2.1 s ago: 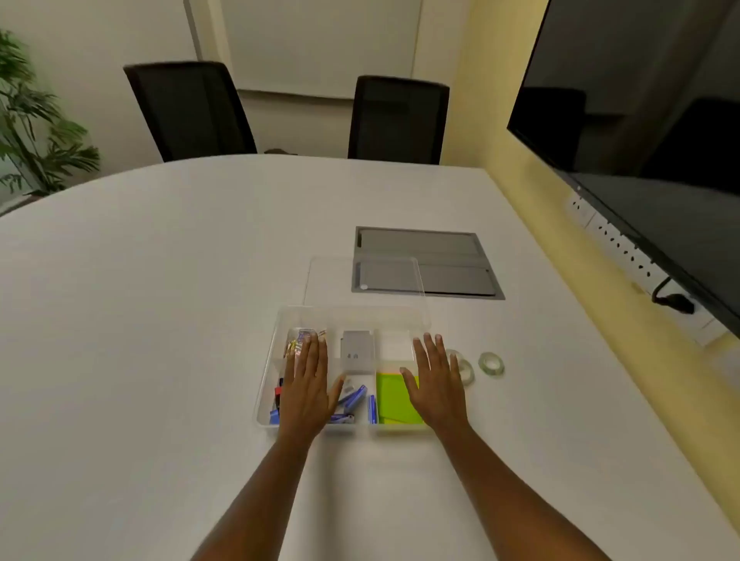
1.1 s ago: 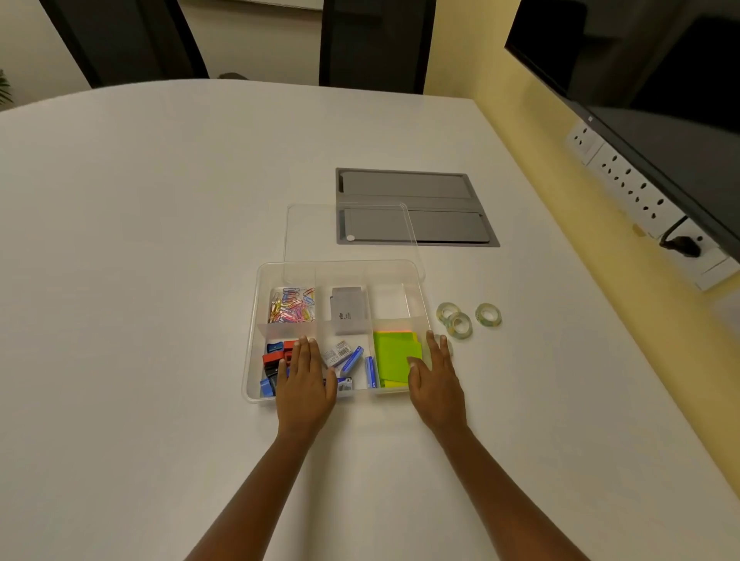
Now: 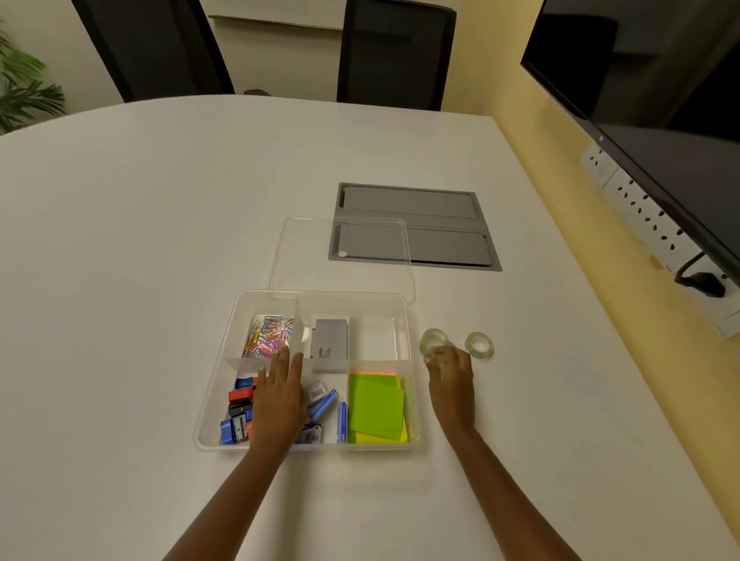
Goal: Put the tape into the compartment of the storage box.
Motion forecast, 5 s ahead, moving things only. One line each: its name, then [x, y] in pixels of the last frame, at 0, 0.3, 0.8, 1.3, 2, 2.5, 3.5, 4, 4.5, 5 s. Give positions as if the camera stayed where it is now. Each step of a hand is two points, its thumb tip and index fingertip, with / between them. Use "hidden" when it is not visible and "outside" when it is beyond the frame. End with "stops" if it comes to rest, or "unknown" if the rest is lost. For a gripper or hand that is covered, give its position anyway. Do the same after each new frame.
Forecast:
small clear tape roll: [441, 355] [375, 347] [371, 360] stops
small clear tape roll: [444, 354] [444, 354] [441, 355] [387, 320] [375, 330] [375, 330] [375, 330] [375, 330] hidden hidden
small clear tape roll: [434, 340] [434, 340] [434, 340] [434, 340] [400, 310] [373, 347] [373, 347] [373, 347] [373, 347] hidden
small clear tape roll: [479, 345] [479, 345] [479, 345] [479, 345] [479, 345] [448, 342] [380, 335] [380, 344] [372, 328] [372, 331]
left hand: [302, 408]/[299, 371] [308, 363]/[290, 369] [310, 356]/[291, 363] [309, 377]/[290, 369] [310, 379]/[291, 371] [311, 379]/[291, 368] [307, 395]/[289, 371] [314, 358]/[292, 363] [312, 352]/[296, 364] [313, 354]/[293, 356]
right hand: [431, 360]/[435, 353] [380, 359]/[377, 350] [434, 370]/[441, 350] [396, 321]/[397, 307] [404, 325]/[403, 318] [457, 342]/[462, 325] [390, 356]/[383, 353] [387, 371]/[386, 361] [405, 373]/[387, 352] [396, 363]/[377, 356]

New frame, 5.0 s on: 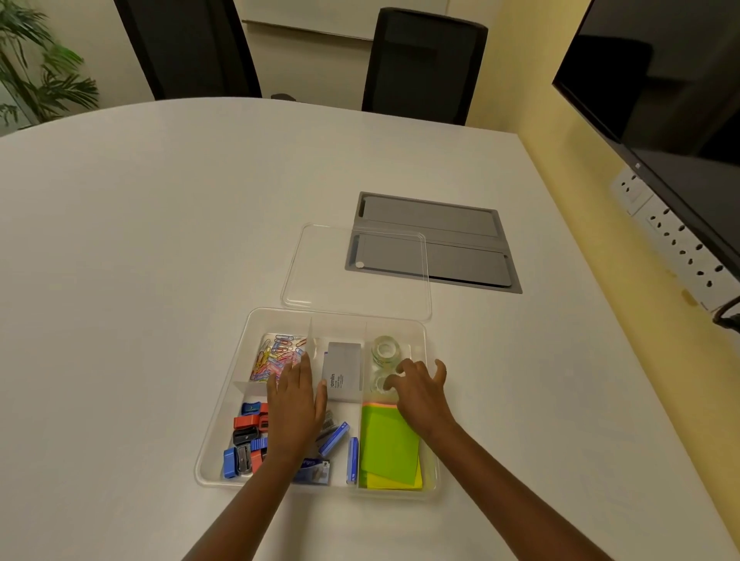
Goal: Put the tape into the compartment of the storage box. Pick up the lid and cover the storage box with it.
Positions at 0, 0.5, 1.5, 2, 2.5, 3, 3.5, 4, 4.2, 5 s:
clear plastic storage box: [325, 400] [325, 400] [325, 400] [325, 400] [325, 400] [325, 400] [330, 404] [328, 377] [329, 366] [333, 361]
small clear tape roll: [386, 349] [385, 348] hidden hidden [395, 327] stops
left hand: [326, 370]/[304, 369] [322, 370]/[305, 378] [323, 381]/[304, 367] [324, 380]/[303, 359] [323, 380]/[304, 361] [325, 378]/[306, 362] [234, 382]/[224, 354] [248, 361]/[242, 339] [252, 353]/[247, 332] [259, 301]/[258, 292]
right hand: [409, 385]/[390, 375] [400, 379]/[389, 357] [393, 363]/[378, 339] [398, 357]/[386, 347] [394, 384]/[391, 380] [418, 375]/[414, 352] [423, 384]/[422, 379] [419, 362]/[417, 361] [417, 351]/[416, 351] [434, 306]/[428, 314]

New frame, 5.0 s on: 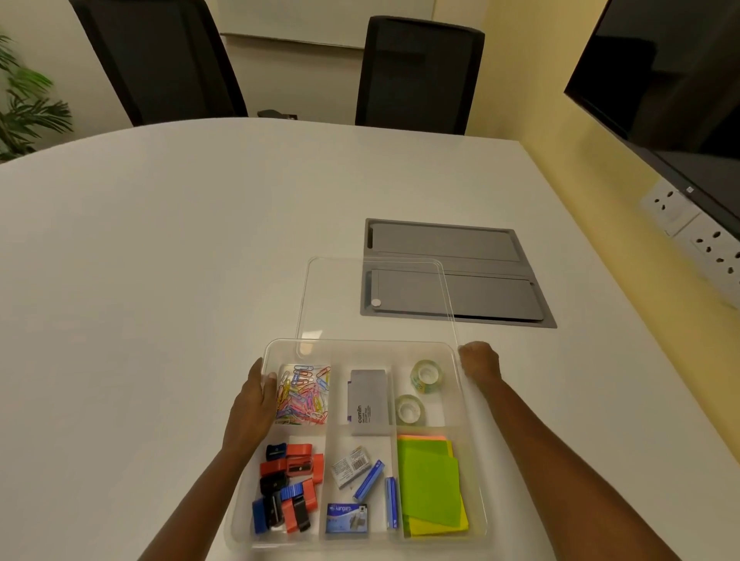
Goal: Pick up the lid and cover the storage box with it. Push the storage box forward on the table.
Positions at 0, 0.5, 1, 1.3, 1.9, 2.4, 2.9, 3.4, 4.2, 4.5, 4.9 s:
clear plastic lid: [377, 310] [380, 308] [378, 261] [362, 267] [368, 277] [417, 351] [404, 396] [386, 394] [370, 411] [365, 420] [362, 418]
left hand: [272, 373]/[268, 359] [273, 373]/[270, 363] [250, 363]/[238, 345] [217, 331]/[232, 332] [246, 349]/[252, 336] [254, 357]/[255, 366] [247, 386]/[262, 374] [250, 408]/[245, 387] [245, 418]/[245, 396] [243, 424]/[243, 404] [242, 449]/[241, 438]
right hand: [467, 354]/[462, 366] [459, 323]/[453, 327] [442, 286]/[441, 278] [467, 312]/[466, 309] [500, 345]/[483, 346] [525, 388]/[490, 407] [519, 401]/[507, 363] [492, 407]/[500, 375] [464, 428]/[466, 401] [472, 439]/[471, 434] [472, 470]/[473, 460]

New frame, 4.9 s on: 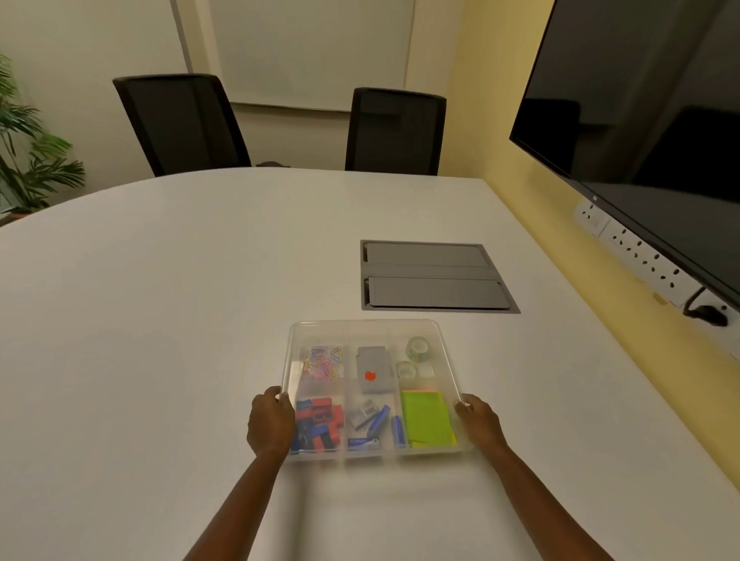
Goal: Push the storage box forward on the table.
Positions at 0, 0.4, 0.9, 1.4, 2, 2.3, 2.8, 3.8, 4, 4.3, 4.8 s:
left hand: [282, 393]/[279, 391] [278, 407]/[276, 412] [278, 415]/[276, 424] [280, 417]/[277, 423] [283, 392]/[278, 403] [287, 356]/[282, 363] [288, 329]/[284, 337] [299, 322]/[308, 331] [297, 323]/[298, 334] [304, 343]/[289, 327] [331, 406]/[315, 385]
right hand: [458, 404]/[459, 403] [461, 422]/[454, 442] [456, 428]/[459, 435] [455, 426]/[458, 435] [452, 389]/[453, 400] [439, 345]/[439, 354] [434, 314]/[429, 328] [433, 321]/[422, 333] [433, 320]/[423, 333] [435, 341]/[437, 327] [414, 390]/[417, 395]

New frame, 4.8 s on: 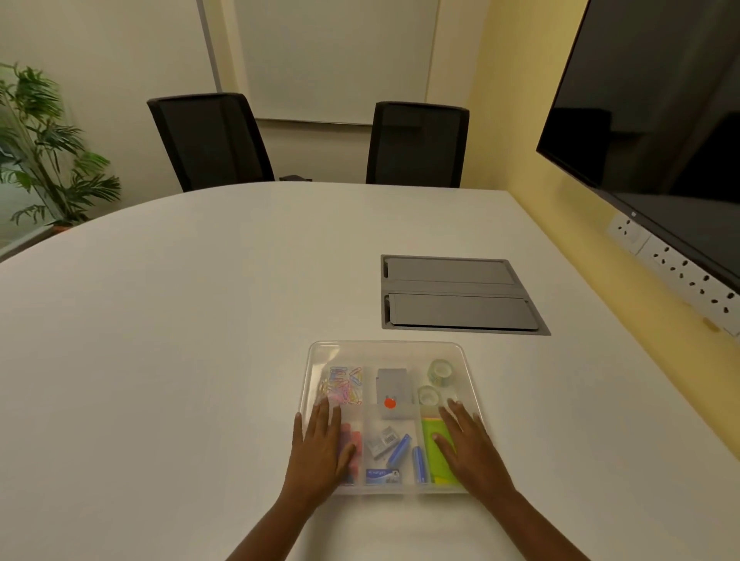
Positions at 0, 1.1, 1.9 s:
clear plastic storage box: [393, 419] [399, 376] [398, 377]
clear plastic lid: [392, 411] [398, 368] [398, 369]
left hand: [350, 433]/[334, 409] [372, 410]/[352, 373] [394, 421]/[370, 379]
right hand: [438, 420]/[441, 423] [428, 415]/[436, 380] [413, 398]/[414, 428]

